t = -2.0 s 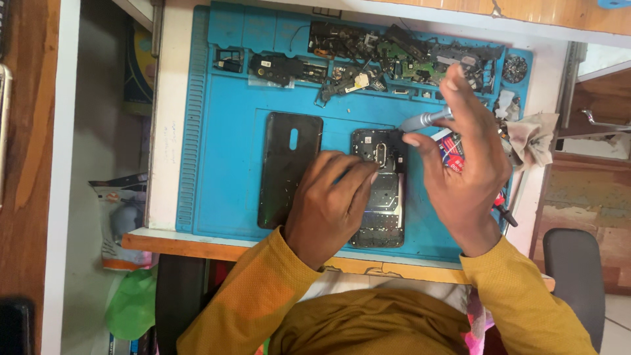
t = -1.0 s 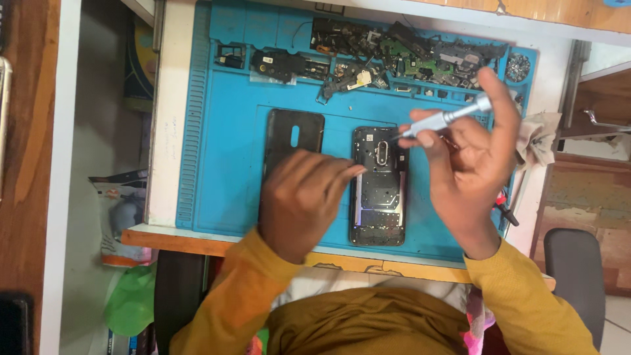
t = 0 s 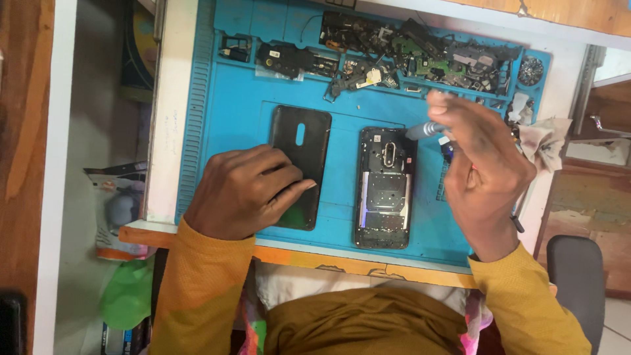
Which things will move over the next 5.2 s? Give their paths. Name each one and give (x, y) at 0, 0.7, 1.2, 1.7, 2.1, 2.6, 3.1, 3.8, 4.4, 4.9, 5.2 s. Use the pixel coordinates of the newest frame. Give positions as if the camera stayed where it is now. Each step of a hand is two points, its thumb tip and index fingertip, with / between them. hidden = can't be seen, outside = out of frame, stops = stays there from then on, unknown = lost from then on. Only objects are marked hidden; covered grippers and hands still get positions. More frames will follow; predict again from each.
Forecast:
silver-blue precision screwdriver: (425, 130) (421, 128) (421, 132) (423, 131) (426, 132) (424, 134) (426, 133) (444, 120) (441, 121) (445, 121) (435, 125)
left hand: (307, 185)/(293, 180) (302, 167)/(284, 171) (303, 164)/(285, 170) (302, 162)/(284, 170) (303, 163)/(285, 169) stops
right hand: (460, 126)/(438, 103) (452, 129)/(440, 95) (438, 129)/(432, 106) (442, 135)/(432, 106) (422, 137)/(439, 110) (439, 133)/(434, 112) (444, 130)/(441, 106) (431, 127)/(478, 85) (429, 128)/(472, 89) (432, 127)/(477, 87) (418, 132)/(453, 93)

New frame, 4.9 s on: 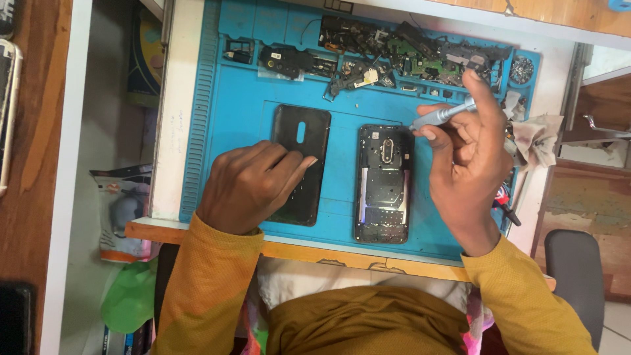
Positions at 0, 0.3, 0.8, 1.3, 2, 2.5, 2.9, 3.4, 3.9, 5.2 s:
silver-blue precision screwdriver: (440, 115) (430, 119) (422, 127) (427, 122) (434, 119) (414, 144) (455, 116) (423, 107) (401, 113) (405, 116)
left hand: (309, 161)/(290, 167) (308, 161)/(289, 168) (308, 161)/(289, 168) (309, 160)/(290, 167) (309, 161)/(290, 167) (351, 184)/(332, 165) (336, 178)/(305, 185) (309, 179)/(283, 184) (303, 163)/(277, 181) (287, 162)/(293, 147)
right hand: (428, 122)/(468, 82) (414, 127)/(446, 87) (448, 124)/(437, 96) (426, 127)/(441, 90) (422, 125)/(462, 87) (404, 159)/(463, 101) (437, 128)/(510, 78) (411, 119)/(451, 72) (386, 116)/(402, 95) (413, 118)/(415, 89)

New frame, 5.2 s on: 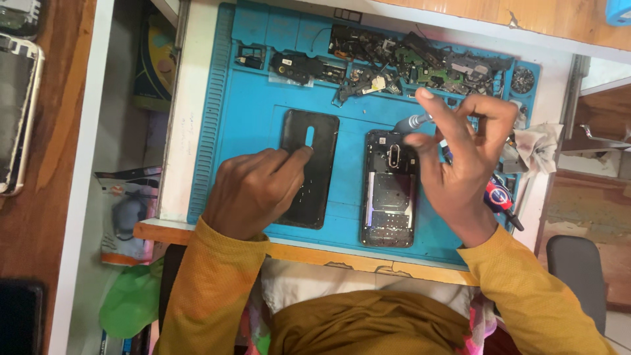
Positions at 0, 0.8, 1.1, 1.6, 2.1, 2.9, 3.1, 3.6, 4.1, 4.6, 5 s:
silver-blue precision screwdriver: (412, 123) (419, 120) (417, 124) (417, 123) (431, 117) (414, 120) (396, 134) (400, 135) (402, 131) stops
left hand: (297, 166)/(303, 152) (298, 168)/(309, 149) (301, 167)/(311, 149) (302, 167)/(312, 149) (339, 181)/(333, 154) (317, 170)/(291, 178) (317, 163)/(293, 175) (305, 148)/(287, 160) (309, 156)/(294, 166) (312, 161)/(293, 172) (315, 163)/(296, 173)
right hand: (419, 126)/(424, 98) (434, 115)/(433, 90) (434, 121)/(430, 95) (433, 124)/(430, 96) (426, 125)/(472, 77) (408, 124)/(431, 87) (395, 138)/(401, 111) (435, 128)/(408, 99) (420, 128)/(416, 98) (427, 134)/(413, 105) (411, 135)/(414, 104)

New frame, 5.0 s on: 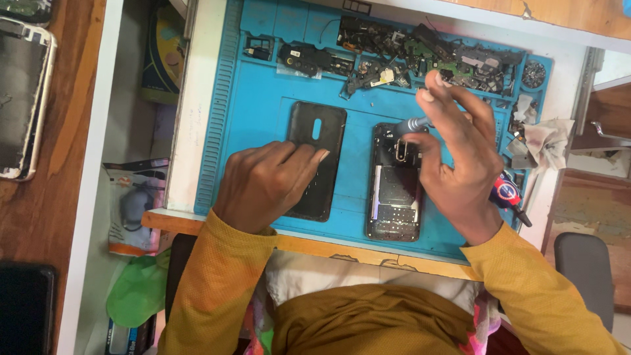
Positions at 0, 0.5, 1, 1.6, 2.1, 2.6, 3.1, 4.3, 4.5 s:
silver-blue precision screwdriver: (412, 124) (412, 123) (413, 122) (416, 122) (415, 126) (430, 118) (449, 101) (430, 109) (424, 113)
left hand: (321, 156)/(302, 166) (322, 156)/(303, 166) (323, 156)/(304, 166) (327, 158)/(304, 169) (329, 161)/(308, 171) (349, 167)/(331, 160) (347, 168)/(329, 174) (334, 166)/(315, 176) (321, 165)/(300, 176)
right hand: (419, 128)/(423, 96) (410, 125)/(425, 90) (435, 130)/(431, 90) (431, 123)/(433, 89) (438, 122)/(433, 88) (415, 133)/(477, 74) (435, 112)/(494, 63) (413, 124)/(462, 74) (409, 126)/(451, 74)

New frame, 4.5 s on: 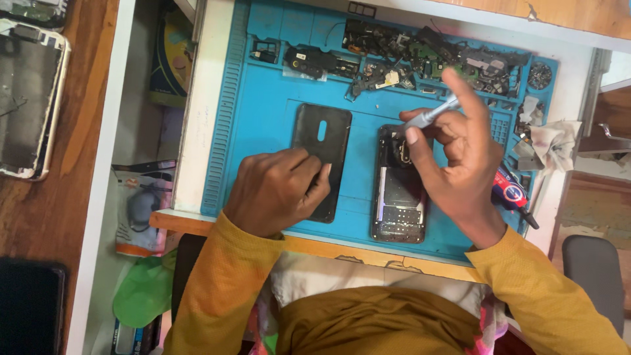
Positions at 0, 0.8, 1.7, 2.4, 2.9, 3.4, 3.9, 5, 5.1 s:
silver-blue precision screwdriver: (428, 116) (398, 147) (407, 137) (406, 139) (410, 137) (411, 135) (410, 135) (447, 100) (440, 101)
left hand: (326, 168)/(305, 179) (322, 157)/(301, 171) (320, 153)/(314, 149) (306, 161)/(315, 148) (322, 153)/(311, 157) (314, 161)/(329, 144) (346, 171)/(335, 169) (336, 166)/(312, 182) (330, 165)/(306, 180)
right hand: (413, 129)/(454, 79) (417, 139)/(395, 127) (432, 137)/(421, 108) (419, 135)/(418, 109) (437, 132)/(426, 102) (422, 137)/(428, 107) (426, 132)/(426, 103) (433, 113)/(486, 67) (426, 116)/(477, 69)

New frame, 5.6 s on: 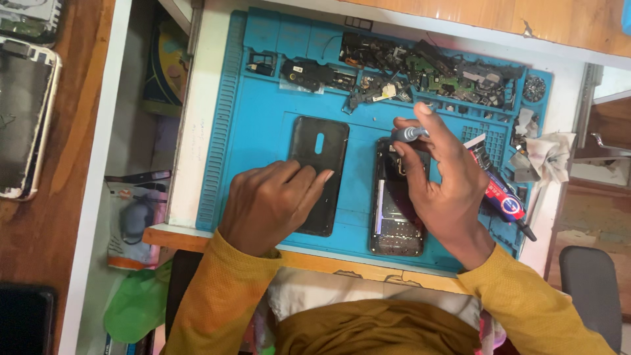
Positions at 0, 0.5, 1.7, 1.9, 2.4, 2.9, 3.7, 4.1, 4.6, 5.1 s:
silver-blue precision screwdriver: (409, 134) (404, 138) (410, 136) (408, 139) (410, 135) (433, 129) (425, 122) (424, 124) (419, 125) (413, 132)
left hand: (326, 175)/(301, 191) (329, 177)/(307, 190) (328, 177)/(306, 190) (328, 177)/(306, 191) (332, 180)/(307, 195) (342, 184)/(312, 199) (345, 188)/(322, 200) stops
right hand: (400, 143)/(422, 103) (433, 137)/(411, 116) (432, 137)/(429, 108) (427, 134)/(424, 107) (422, 141)/(425, 114) (418, 138)/(465, 97) (412, 133)/(449, 92) (411, 136)/(447, 92) (408, 136)/(439, 95) (420, 136)/(434, 105)

